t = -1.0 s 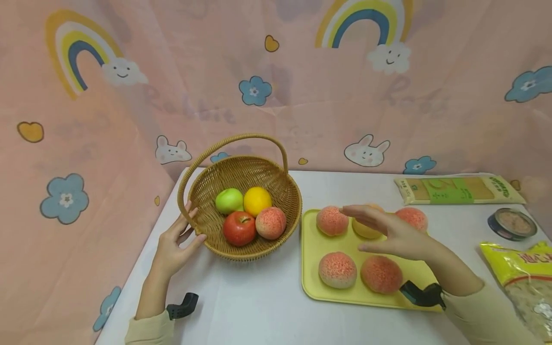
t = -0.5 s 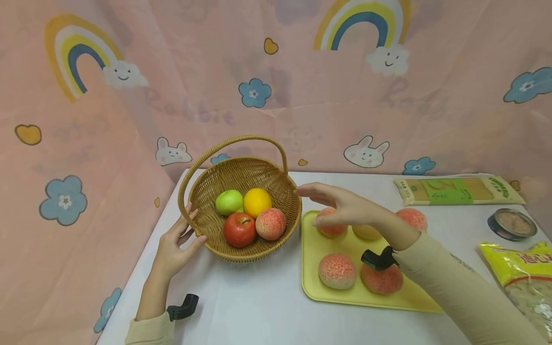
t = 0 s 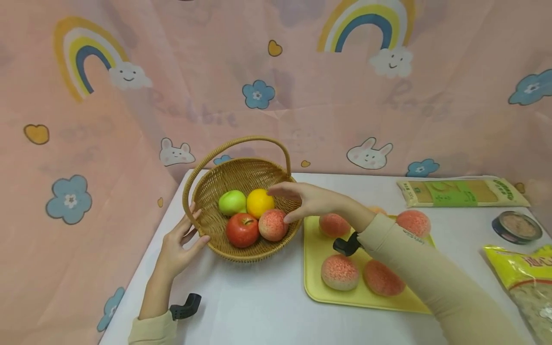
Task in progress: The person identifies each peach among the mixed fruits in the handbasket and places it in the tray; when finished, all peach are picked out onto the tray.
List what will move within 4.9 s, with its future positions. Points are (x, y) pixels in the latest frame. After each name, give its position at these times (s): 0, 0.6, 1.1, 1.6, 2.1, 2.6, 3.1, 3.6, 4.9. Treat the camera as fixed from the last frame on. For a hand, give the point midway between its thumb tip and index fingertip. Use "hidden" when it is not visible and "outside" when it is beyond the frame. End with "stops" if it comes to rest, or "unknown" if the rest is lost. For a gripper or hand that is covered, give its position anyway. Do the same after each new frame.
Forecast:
pink-red peach: (273, 225) (273, 225) (273, 226) (273, 227) (273, 229) (273, 227) (272, 216) (305, 207) (430, 275)
right hand: (283, 204) (276, 219) (279, 220) (280, 222) (281, 224) (279, 225) (280, 213) (312, 205) (439, 268)

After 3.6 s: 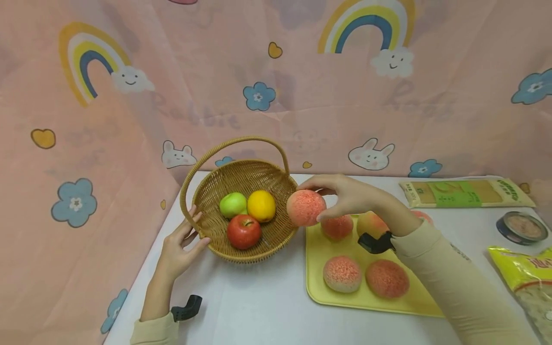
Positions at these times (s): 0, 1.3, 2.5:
pink-red peach: (306, 208) (434, 277) (429, 278)
right hand: (313, 206) (442, 269) (436, 270)

